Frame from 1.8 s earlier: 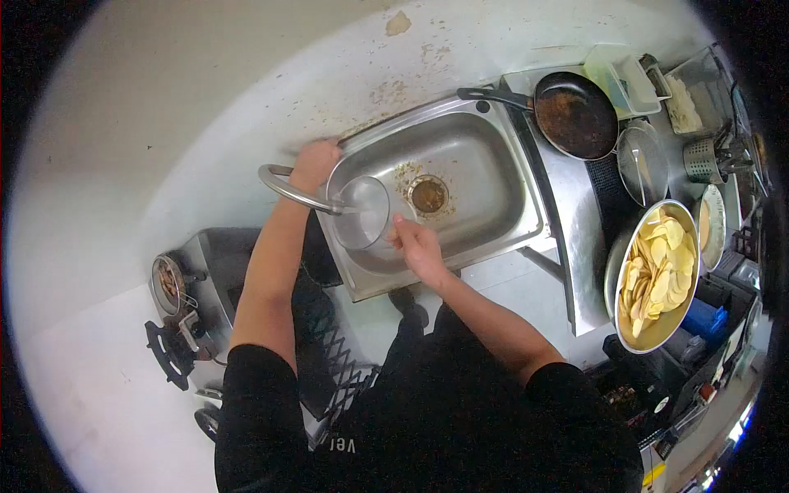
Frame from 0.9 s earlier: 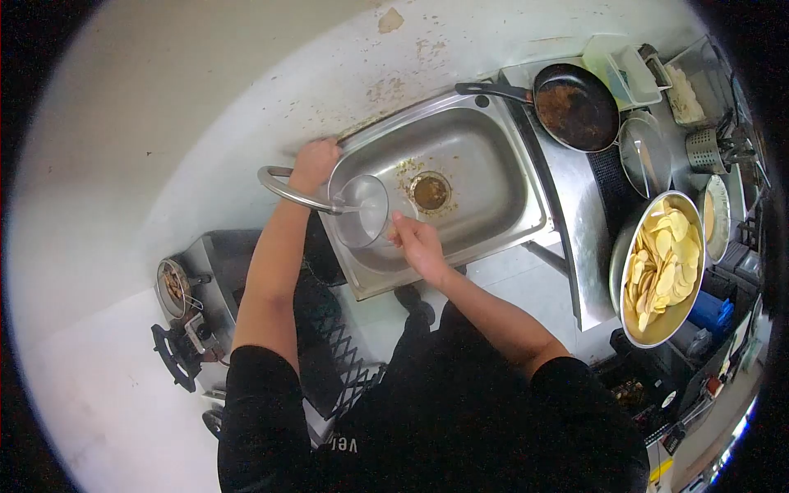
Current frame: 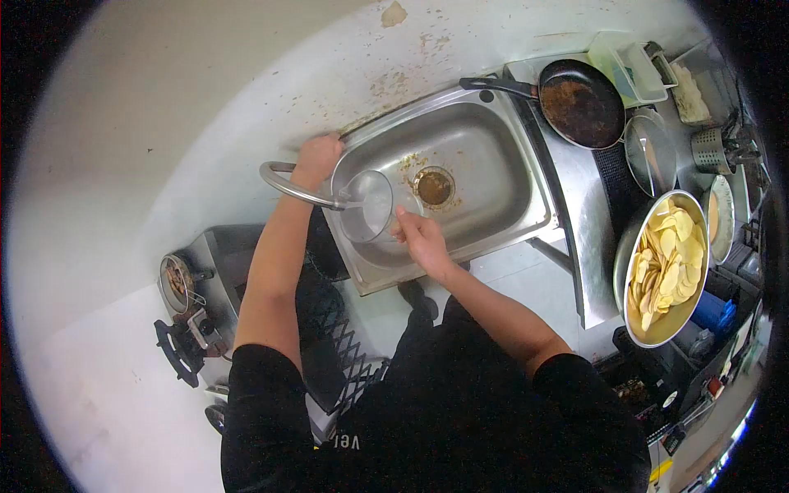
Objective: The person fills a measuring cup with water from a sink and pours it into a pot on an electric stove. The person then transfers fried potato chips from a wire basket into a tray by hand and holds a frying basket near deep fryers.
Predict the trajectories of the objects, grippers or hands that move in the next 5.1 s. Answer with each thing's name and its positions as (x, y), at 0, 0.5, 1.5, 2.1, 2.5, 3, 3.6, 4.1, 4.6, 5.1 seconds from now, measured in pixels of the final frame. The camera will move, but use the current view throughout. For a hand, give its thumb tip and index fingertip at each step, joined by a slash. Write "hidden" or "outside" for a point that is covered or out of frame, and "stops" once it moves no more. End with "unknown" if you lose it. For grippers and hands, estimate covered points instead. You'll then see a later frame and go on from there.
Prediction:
clear plastic measuring cup: (366, 206) (365, 207) (368, 226) (237, 442) outside (247, 492) outside (216, 472) (240, 409) hidden
left hand: (341, 148)/(334, 146) (340, 147)/(334, 147) (324, 192)/(326, 174) (313, 442)/(301, 438) (322, 463)/(312, 462) (327, 458)/(319, 455) (330, 456)/(318, 454) (330, 458)/(315, 454) (331, 451)/(313, 443) (472, 454)/(474, 442)
right hand: (400, 209)/(397, 236) (399, 213)/(394, 238) (415, 226)/(409, 250) (225, 440)/(240, 444) outside outside/(234, 491) outside (224, 473)/(227, 468) (260, 415)/(257, 398) (555, 434)/(547, 434)

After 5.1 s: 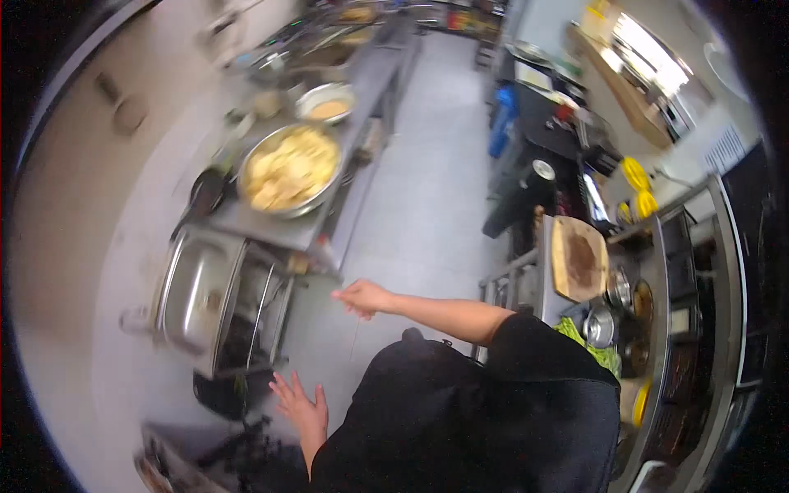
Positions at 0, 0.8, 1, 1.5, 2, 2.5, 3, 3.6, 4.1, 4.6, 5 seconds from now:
wire fry basket with black handle: hidden (359, 15) (359, 15) (359, 15) (359, 15) (359, 15) outside (434, 6) (549, 78) (580, 112) (585, 119)
batch of fried potato chips: hidden (357, 15) (357, 15) (357, 15) (357, 15) (357, 15) outside (433, 9) (548, 79) (580, 116) (584, 122)
left hand: (320, 388)/(293, 372) (421, 145)/(418, 124) (430, 104)/(427, 85) (435, 71)/(424, 60) (417, 53)/(409, 47) (403, 34)/(406, 31) (404, 18)/(406, 16) outside (529, 45)/(532, 43) (581, 100)/(584, 100) (588, 108)/(591, 109)
right hand: (338, 295)/(349, 307) (484, 150)/(481, 157) (479, 126)/(476, 132) (480, 55)/(473, 64) (428, 6)/(425, 13) outside outside (462, 11)/(458, 13) (541, 69)/(540, 73) (572, 98)/(572, 102) (570, 93)/(570, 97)

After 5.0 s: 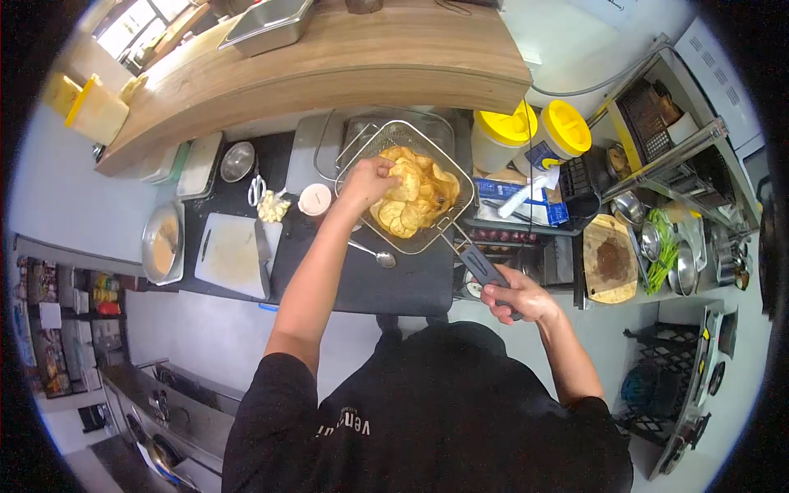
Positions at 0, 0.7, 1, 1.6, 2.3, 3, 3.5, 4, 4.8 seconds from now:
wire fry basket with black handle: (406, 187) (418, 175) (411, 173) (411, 173) (404, 176) (406, 165) (411, 142) (396, 141) (402, 138)
batch of fried potato chips: (414, 192) (417, 178) (411, 177) (417, 178) (413, 180) (410, 167) (410, 143) (396, 143) (396, 140)
fried potato chip: (403, 180) (370, 248) (365, 277) stops
fried potato chip: hidden hidden hidden hidden (378, 159) (342, 186) (353, 280) (366, 277) (369, 277)
left hand: (398, 181)/(388, 169) (362, 244)/(363, 237) (359, 274)/(359, 270) (389, 156)/(379, 159) (381, 157)/(378, 148) (330, 188)/(325, 180) (349, 274)/(349, 274) (366, 280)/(362, 276) (375, 243)/(370, 232)
right hand: (487, 291)/(480, 283) (470, 280)/(465, 271) (469, 277)/(463, 268) (466, 281)/(466, 276) (464, 278)/(460, 269) (470, 259)/(466, 253) (467, 224)/(464, 219) (451, 206)/(459, 186) (434, 209)/(427, 199)

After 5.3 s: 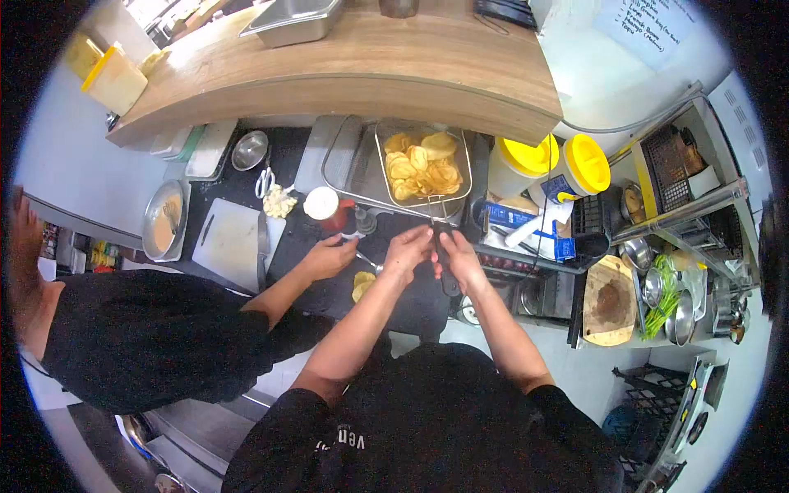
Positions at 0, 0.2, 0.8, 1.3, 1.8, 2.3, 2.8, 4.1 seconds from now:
wire fry basket with black handle: (423, 165) (419, 169) (421, 169) (422, 151) (413, 139) (438, 143) (462, 168) (516, 245)
rectangular wire mesh tray: (388, 166) (388, 166) (388, 166) (388, 166) (388, 166) (390, 172) (388, 172) (399, 180)
batch of fried potato chips: (422, 166) (420, 171) (422, 172) (425, 152) (394, 170) (399, 186) stops
left hand: (430, 229)/(429, 226) (436, 232)/(439, 237) (441, 234)/(445, 238) (435, 225)/(436, 231) (408, 239)/(408, 244) (386, 208)/(385, 209) (387, 207)/(386, 211) (375, 157)/(380, 153)
right hand: (442, 235)/(436, 239) (442, 238)/(439, 241) (448, 236)/(441, 244) (450, 221)/(456, 213) (461, 214)/(457, 185) (485, 223)/(485, 192) (496, 267)/(502, 243) (509, 353)/(518, 333)

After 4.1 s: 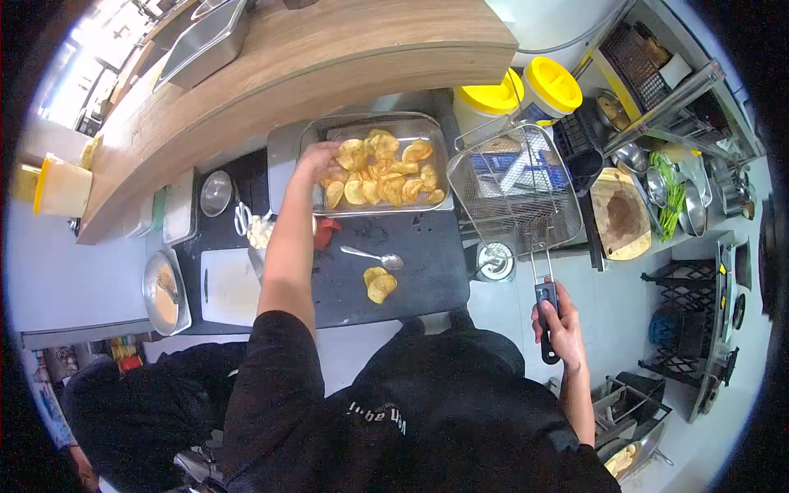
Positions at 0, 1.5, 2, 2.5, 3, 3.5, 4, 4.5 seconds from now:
wire fry basket with black handle: (514, 191) (447, 233) (449, 237) (461, 247) (460, 252) (464, 258) stops
fried potato chip: (376, 279) (376, 279) (376, 279) (373, 278) (441, 260) hidden hidden hidden
fried potato chip: (382, 288) (382, 288) (382, 288) (374, 286) (448, 270) hidden hidden hidden
fried potato chip: (350, 154) (431, 255) (434, 261) (434, 261) (434, 261) (434, 261) hidden hidden
fried potato chip: hidden hidden hidden hidden hidden (330, 173) (457, 255) (464, 252)
left hand: (339, 151)/(342, 146) (444, 253)/(450, 245) (372, 283)/(367, 272) (366, 283)/(363, 277) (423, 236)/(426, 222) (346, 174)/(342, 170) (455, 256)/(458, 238) (376, 170)/(387, 160)
right hand: (544, 304)/(546, 280) (521, 311)/(512, 295) (525, 308)/(516, 289) (541, 308)/(530, 292) (539, 313)/(526, 298) (541, 322)/(531, 307) (534, 314)/(525, 308) (536, 322)/(526, 313)

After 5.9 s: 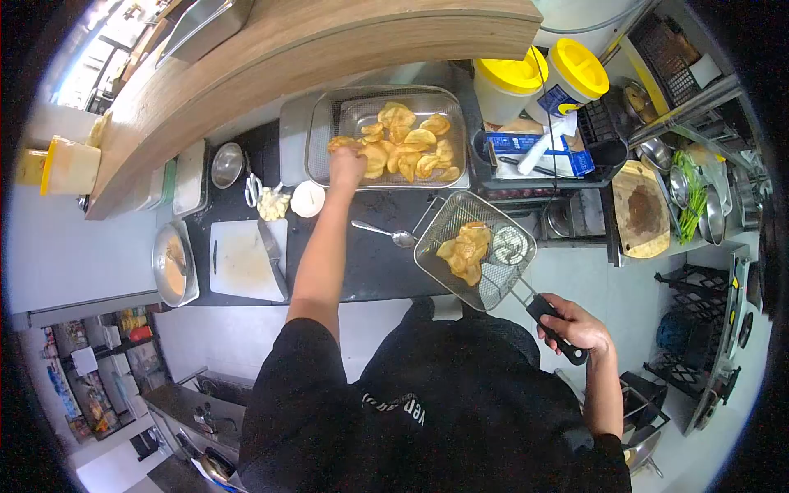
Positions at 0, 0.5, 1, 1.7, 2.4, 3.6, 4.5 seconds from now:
wire fry basket with black handle: (475, 250) (475, 251) (368, 250) (301, 284) (319, 302) (337, 302) (350, 278)
fried potato chip: hidden hidden hidden hidden (386, 140) (369, 124) (343, 230)
left hand: (362, 155)/(360, 148) (327, 128)/(330, 138) (424, 325)/(428, 350) (349, 327)/(365, 314) (366, 344)/(378, 332) (391, 345)/(406, 331) (405, 324)/(417, 314)
right hand: (543, 320)/(534, 307) (543, 319)/(534, 307) (469, 299)/(465, 299) (364, 357)/(369, 323) (395, 131)/(397, 128) (371, 122)/(366, 116) (331, 193)/(331, 195)

